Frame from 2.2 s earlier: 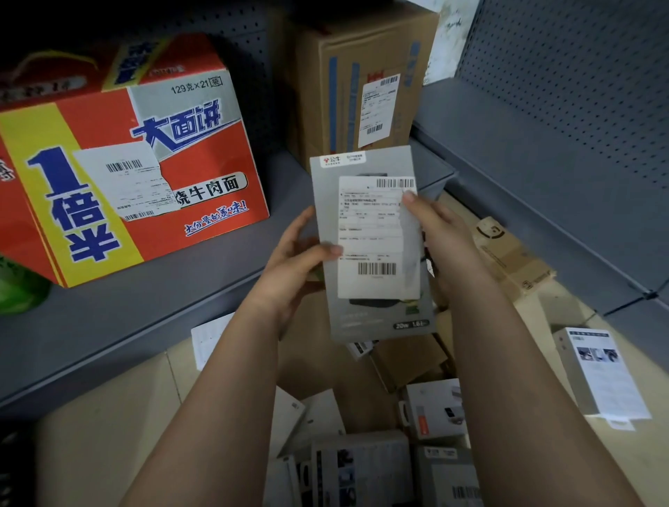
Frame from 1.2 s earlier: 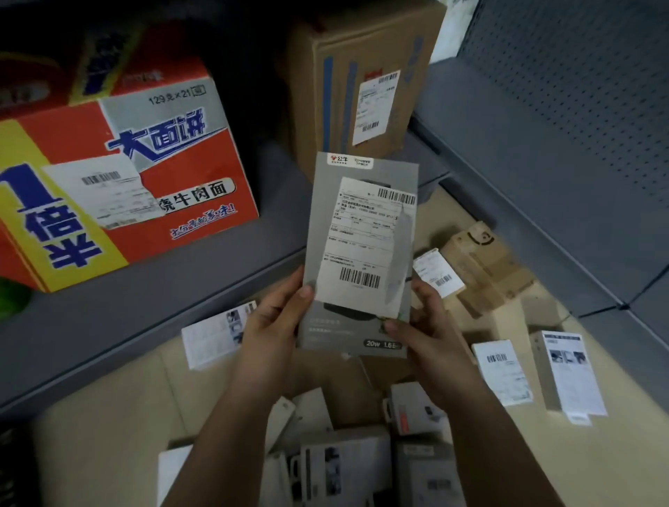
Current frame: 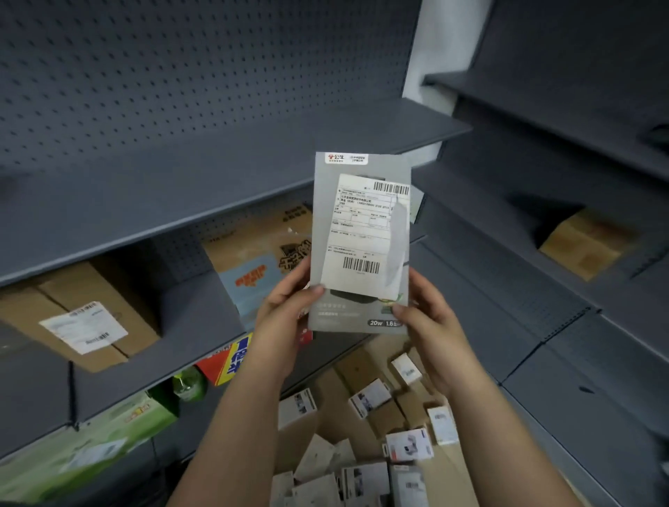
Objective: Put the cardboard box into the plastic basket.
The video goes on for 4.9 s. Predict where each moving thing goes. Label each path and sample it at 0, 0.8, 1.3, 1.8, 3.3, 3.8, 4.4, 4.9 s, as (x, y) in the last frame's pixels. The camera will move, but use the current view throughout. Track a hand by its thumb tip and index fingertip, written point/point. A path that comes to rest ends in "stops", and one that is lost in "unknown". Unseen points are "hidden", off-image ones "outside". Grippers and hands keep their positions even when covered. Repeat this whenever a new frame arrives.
grey-white packaging box with shipping label: (361, 243) (468, 221) hidden hidden hidden outside outside outside
left hand: (326, 293)/(316, 258) (288, 404)/(219, 286) unknown
right hand: (389, 311)/(399, 270) (490, 344)/(479, 252) unknown

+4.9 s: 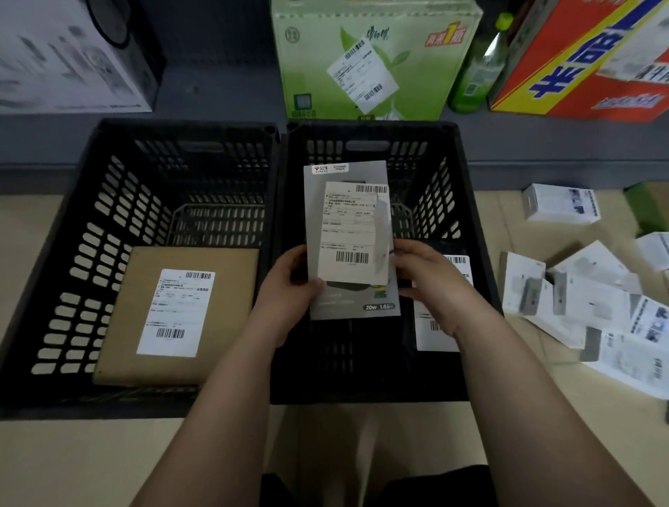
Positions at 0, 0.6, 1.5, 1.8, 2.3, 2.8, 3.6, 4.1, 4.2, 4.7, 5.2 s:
grey-white packaging box with shipping label: (351, 240) (354, 266) (348, 294) (344, 297) (342, 301) (339, 318) (334, 314) stops
left hand: (319, 286)/(310, 249) (305, 245)/(322, 254) (309, 246)/(320, 267) (310, 248)/(321, 271) (310, 248)/(317, 277) (302, 252)/(322, 278) (299, 223)/(315, 227) (278, 213)/(301, 213) (275, 212)/(299, 211) (268, 216)/(280, 201) (261, 217)/(279, 203)
right hand: (392, 259)/(385, 244) (400, 227)/(384, 257) (396, 242)/(378, 281) (387, 250)/(374, 287) (387, 251)/(371, 291) (392, 253)/(380, 280) (375, 260)/(370, 249) (327, 300)/(341, 272) (324, 304)/(341, 275) (323, 332)/(318, 275) (321, 334)/(320, 273)

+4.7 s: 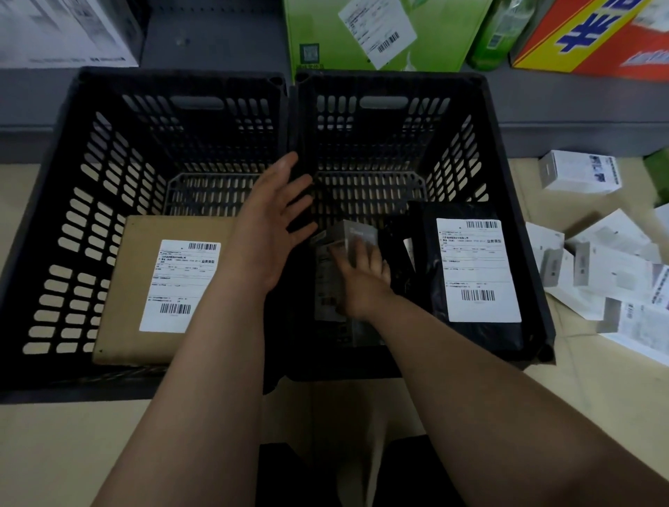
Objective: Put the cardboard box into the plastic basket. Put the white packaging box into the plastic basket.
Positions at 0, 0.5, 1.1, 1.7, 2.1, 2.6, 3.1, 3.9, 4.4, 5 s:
grey-white packaging box with shipping label: (347, 282) (347, 282) (345, 290) (350, 290) (354, 290) (355, 289) (354, 294) (377, 276) stops
left hand: (290, 167)/(299, 154) (280, 169)/(297, 157) (286, 169)/(302, 156) (310, 175)/(318, 157) (316, 191)/(321, 167) (314, 216)/(303, 178) (318, 218)/(308, 175) (404, 206)/(409, 170) outside outside
right hand: (340, 305)/(333, 245) (336, 308)/(334, 244) (346, 314)/(352, 244) (339, 332)/(327, 271) (352, 329)/(326, 272) (351, 338)/(329, 269) (340, 342)/(326, 272) (507, 194)/(515, 148) outside outside

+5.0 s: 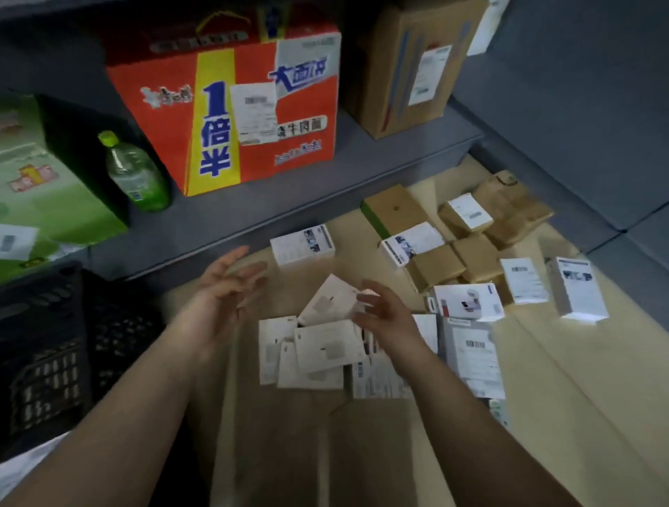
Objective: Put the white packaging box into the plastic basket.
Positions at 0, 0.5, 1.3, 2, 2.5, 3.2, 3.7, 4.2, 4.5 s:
grey-white packaging box with shipping label: (474, 361) (474, 361) (471, 372) (459, 350) (418, 344) (369, 261) (132, 282) outside outside
left hand: (252, 285)/(253, 250) (445, 342)/(446, 318) (387, 376)/(404, 384) (420, 348)/(415, 327) (356, 321)/(365, 312) (318, 280)/(309, 265) (109, 353)/(84, 309) outside outside
right hand: (348, 312)/(358, 282) (482, 367)/(487, 346) (490, 420)/(494, 407) (478, 385)/(502, 382) (493, 346)/(453, 341) (395, 327)/(412, 294) (239, 319)/(228, 320) outside outside

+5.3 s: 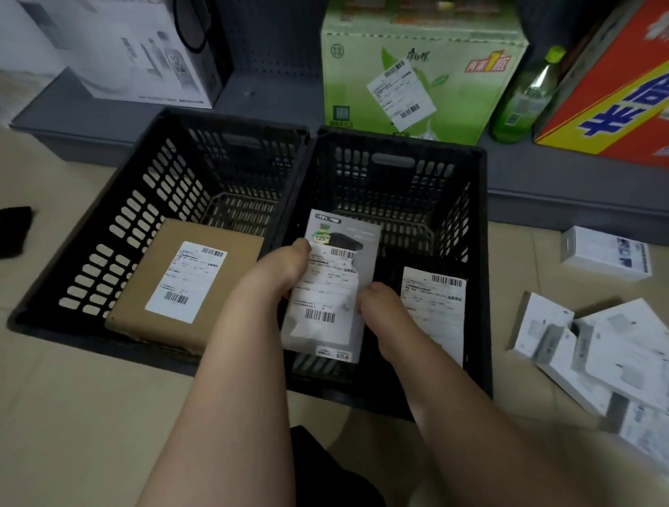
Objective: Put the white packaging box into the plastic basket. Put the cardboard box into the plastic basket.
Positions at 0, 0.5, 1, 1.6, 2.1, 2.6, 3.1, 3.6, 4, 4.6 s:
grey-white packaging box with shipping label: (331, 285) (337, 316) (347, 260) (347, 260) (347, 260) hidden hidden hidden hidden hidden
left hand: (300, 242)/(308, 266) (306, 260)/(315, 288) (442, 192)/(444, 175) outside unknown
right hand: (360, 306)/(349, 300) (352, 318)/(349, 316) (489, 232)/(515, 192) outside unknown

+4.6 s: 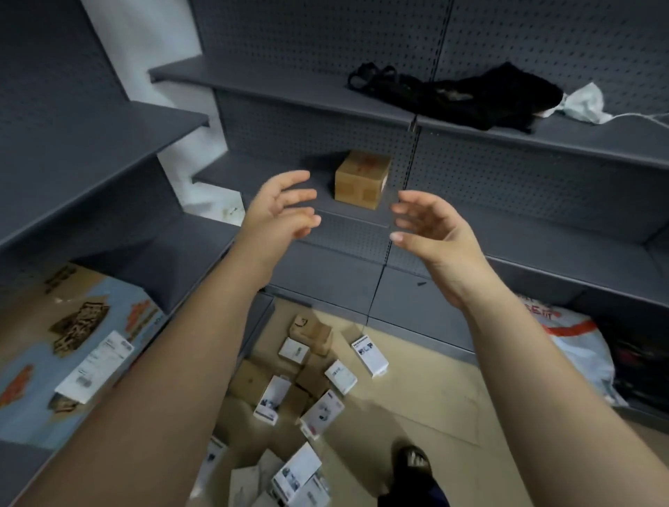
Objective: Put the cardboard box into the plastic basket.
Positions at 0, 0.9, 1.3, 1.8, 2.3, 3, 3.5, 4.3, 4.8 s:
brown taped cardboard box with QR code: (311, 335) (311, 335) (311, 335) (311, 335) (311, 335) (303, 298) (277, 201) outside outside
left hand: (314, 217)/(308, 177) (332, 233)/(317, 214) (310, 248)/(300, 236) (293, 292)/(289, 285) (310, 329)/(308, 331) (300, 304)/(300, 308) (276, 211)/(274, 217) (217, 16)/(219, 28) outside
right hand: (392, 240)/(399, 198) (382, 223)/(376, 204) (358, 249)/(353, 229) (338, 286)/(339, 280) (328, 322)/(327, 317) (312, 314)/(309, 296) (286, 224)/(278, 208) (287, 2)/outside outside

